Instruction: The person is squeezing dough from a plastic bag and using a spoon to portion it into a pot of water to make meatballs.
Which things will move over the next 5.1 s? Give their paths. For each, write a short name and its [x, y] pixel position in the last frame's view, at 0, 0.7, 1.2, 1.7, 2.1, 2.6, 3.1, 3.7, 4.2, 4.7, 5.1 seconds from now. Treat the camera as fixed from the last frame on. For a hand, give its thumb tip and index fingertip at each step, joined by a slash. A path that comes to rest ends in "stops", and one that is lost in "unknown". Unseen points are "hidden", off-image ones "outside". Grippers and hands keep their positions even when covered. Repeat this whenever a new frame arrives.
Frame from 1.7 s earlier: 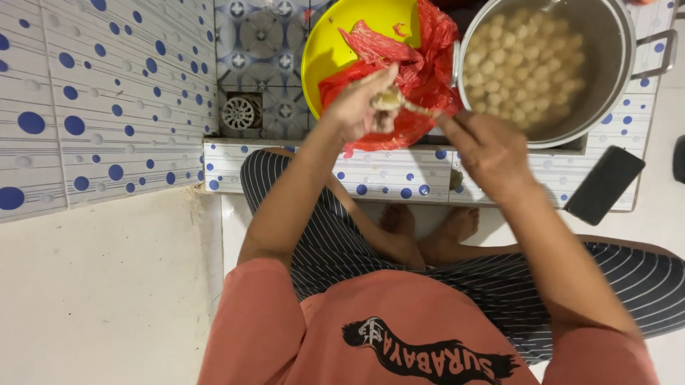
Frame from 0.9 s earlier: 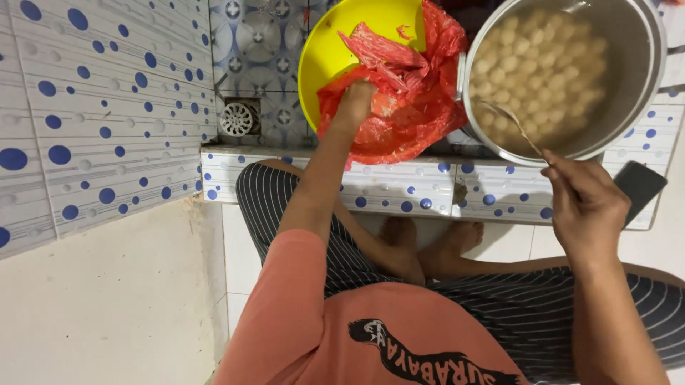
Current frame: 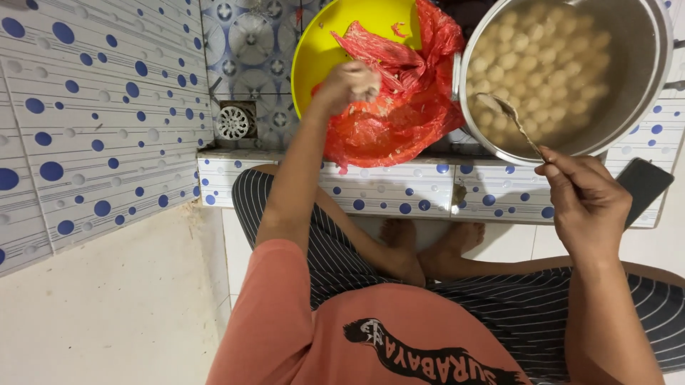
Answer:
metal spoon with gold handle: [516, 121] [519, 122] [524, 123] [524, 122] [524, 121] [520, 121] [521, 123] [512, 127] [496, 132] [487, 135] [482, 132]
lump of beige meatball dough: [365, 88] [379, 95] [380, 92] [381, 89] [386, 84] [391, 87] [394, 92] [366, 86] [356, 92] [367, 100] [362, 98]
left hand: [380, 78]/[375, 85] [372, 89]/[378, 82] [375, 86]/[376, 77] [363, 92]/[387, 82] [362, 86]/[383, 64] [383, 94]/[387, 72] [395, 98]/[397, 83] [369, 67]/[374, 63] [382, 93]/[366, 92] [387, 101]/[379, 90] [396, 103]/[380, 104]
right hand: [548, 166]/[542, 163] [550, 165]/[546, 157] [555, 165]/[550, 159] [557, 164]/[553, 153] [556, 165]/[552, 156] [553, 166]/[550, 153] [552, 166]/[550, 153] [545, 168]/[542, 158] [524, 174]/[521, 158] [506, 178]/[505, 162] [501, 175]/[499, 159]

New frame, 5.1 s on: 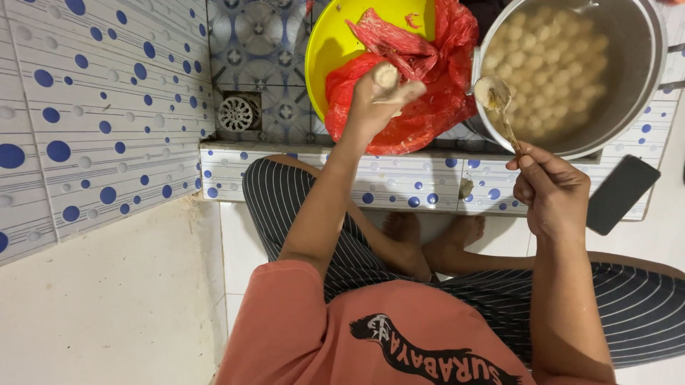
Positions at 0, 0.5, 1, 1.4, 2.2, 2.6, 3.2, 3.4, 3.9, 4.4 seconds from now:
metal spoon with gold handle: [504, 117] [500, 115] [500, 115] [497, 112] [427, 87] [422, 111] [532, 131] [537, 138] [529, 141] [542, 140]
lump of beige meatball dough: [386, 81] [391, 88] [395, 87] [389, 86] [395, 94] [398, 107] [393, 98] stops
small dough ball: hidden hidden hidden hidden [394, 89] [400, 95] [520, 111] [523, 124] hidden hidden
left hand: [421, 87]/[404, 88] [418, 95]/[406, 88] [420, 88]/[413, 86] [422, 98]/[400, 104] [429, 100]/[413, 105] [410, 106]/[406, 99] [406, 100]/[394, 103] [408, 100]/[396, 105] stops
right hand: [523, 158]/[520, 144] [520, 157]/[517, 144] [520, 158]/[518, 144] [518, 154]/[515, 140] [472, 131]/[456, 110] [452, 140]/[443, 130] [550, 160]/[547, 152] [552, 166]/[551, 157] [549, 166]/[544, 158] [566, 159]/[556, 153]

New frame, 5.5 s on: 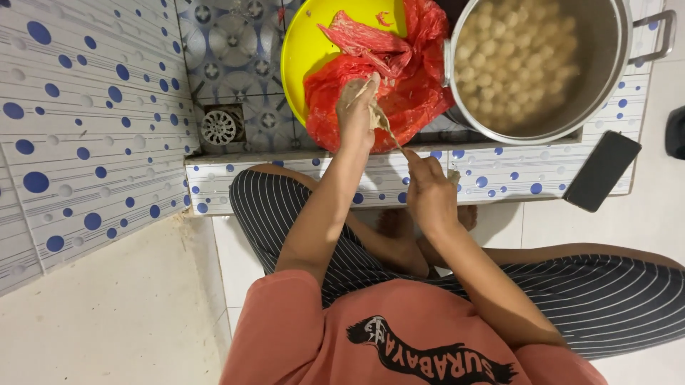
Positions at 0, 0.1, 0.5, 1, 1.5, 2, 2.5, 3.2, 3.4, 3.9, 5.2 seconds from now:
metal spoon with gold handle: [390, 132] [389, 129] [387, 136] [402, 117] [457, 103] [458, 102] [457, 102] [451, 97] [449, 96] [449, 94] [405, 118]
left hand: [378, 76]/[369, 84] [366, 72]/[374, 78] [355, 75]/[376, 73] [367, 78]/[382, 82] [401, 97]/[389, 96] [393, 88]/[396, 87] [421, 106]/[400, 97] [413, 100]/[392, 99] [405, 95]/[398, 93] [401, 100]/[394, 104] [386, 109]/[385, 109]
right hand: [415, 169]/[406, 152] [423, 166]/[408, 148] [441, 170]/[416, 151] [445, 149]/[426, 135] [478, 137]/[474, 124] [480, 135]/[477, 123] [479, 135]/[477, 122] [475, 134]/[472, 120] [474, 133]/[470, 121] [475, 132]/[471, 119] [434, 142]/[429, 135]

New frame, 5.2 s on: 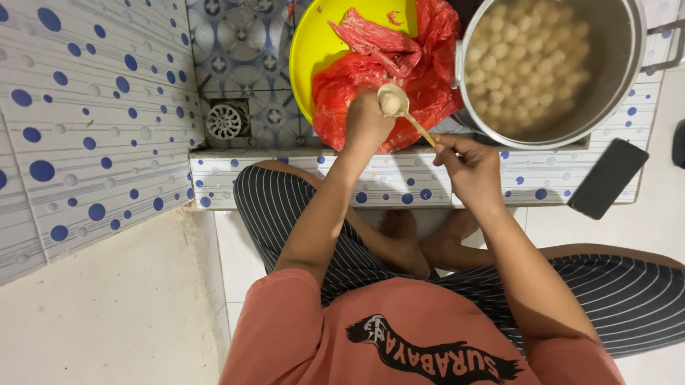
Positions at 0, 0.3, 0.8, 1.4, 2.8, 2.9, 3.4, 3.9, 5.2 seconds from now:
metal spoon with gold handle: [411, 120] [475, 95] [586, 36] [489, 70] [398, 135] [397, 134] [375, 180] [379, 169] [391, 170]
lump of beige meatball dough: [385, 110] [383, 104] [383, 101] [386, 106] [357, 122] [359, 123] [357, 154] [357, 149] [368, 158]
small dough ball: [391, 103] [461, 66] hidden hidden hidden hidden hidden hidden hidden
left hand: [393, 110]/[391, 109] [389, 104]/[385, 104] [390, 99]/[382, 109] [387, 69]/[384, 95] [332, 105]/[361, 97] [331, 105]/[362, 98] [321, 109]/[373, 100] [326, 108]/[375, 101] [291, 110]/[353, 78]
right hand: [440, 145]/[435, 137] [499, 124]/[492, 127] [594, 69]/[587, 48] [501, 101]/[501, 105] [432, 173]/[417, 158] [432, 175]/[418, 158] [397, 204]/[387, 193] [407, 193]/[399, 186] [421, 191]/[412, 182]

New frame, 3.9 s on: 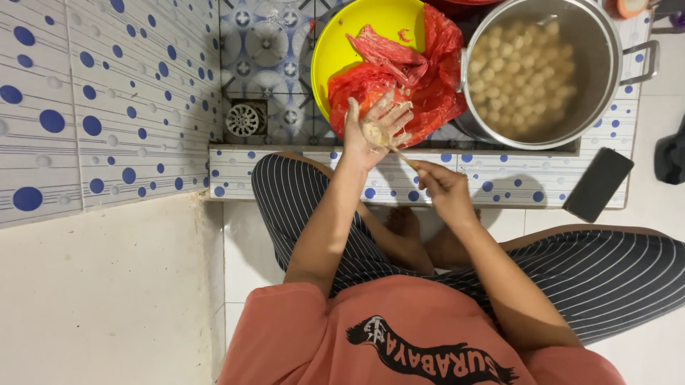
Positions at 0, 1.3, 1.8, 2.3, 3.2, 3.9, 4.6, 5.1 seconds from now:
metal spoon with gold handle: [395, 150] [405, 154] [413, 149] [423, 129] [398, 130] [399, 154] [426, 122] [422, 127]
lump of beige meatball dough: [374, 133] [386, 137] [389, 138] [405, 111] [379, 108] [382, 131] [407, 104] [408, 106]
left hand: [346, 96]/[391, 92] [322, 84]/[378, 61] [340, 84]/[403, 83] [314, 93]/[361, 64] [337, 94]/[388, 82] [336, 93]/[378, 76] [393, 107]/[370, 76] [391, 98]/[368, 79]
right hand: [420, 173]/[413, 164] [432, 173]/[423, 165] [440, 166]/[428, 158] [446, 157]/[441, 145] [416, 153]/[410, 144] [421, 179]/[415, 173] [452, 150]/[446, 139] [443, 149]/[437, 144]

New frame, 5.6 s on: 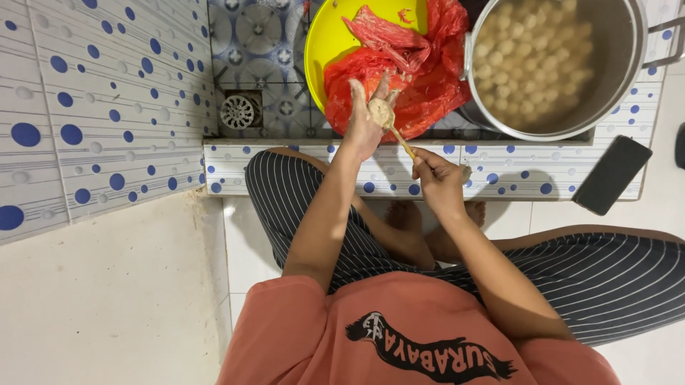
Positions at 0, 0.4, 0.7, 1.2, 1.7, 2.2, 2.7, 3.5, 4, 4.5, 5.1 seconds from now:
metal spoon with gold handle: [396, 133] [399, 141] [427, 121] [431, 109] [447, 109] [436, 121] [440, 125] [413, 102] [401, 103] [401, 104] [435, 31]
lump of beige meatball dough: [380, 112] [383, 121] [414, 98] [421, 82] [437, 80] [421, 98] [423, 105] [393, 80] [383, 85] [382, 85] outside
left hand: [347, 78]/[385, 68] [360, 88]/[382, 81] [372, 91]/[356, 61] [392, 123]/[427, 104] [436, 97]/[445, 78] [402, 114]/[421, 110] [382, 120]/[403, 105] [383, 123]/[384, 79] [364, 117]/[371, 81] [362, 111]/[365, 91] [356, 111]/[347, 72]
right hand: [417, 158]/[410, 150] [423, 164]/[416, 156] [445, 145]/[440, 138] [448, 140]/[442, 129] [463, 143]/[462, 127] [464, 151]/[458, 142] [465, 149]/[459, 139] [436, 122]/[430, 116] [423, 119]/[418, 115] [423, 121]/[418, 115] [458, 66]/[444, 77]

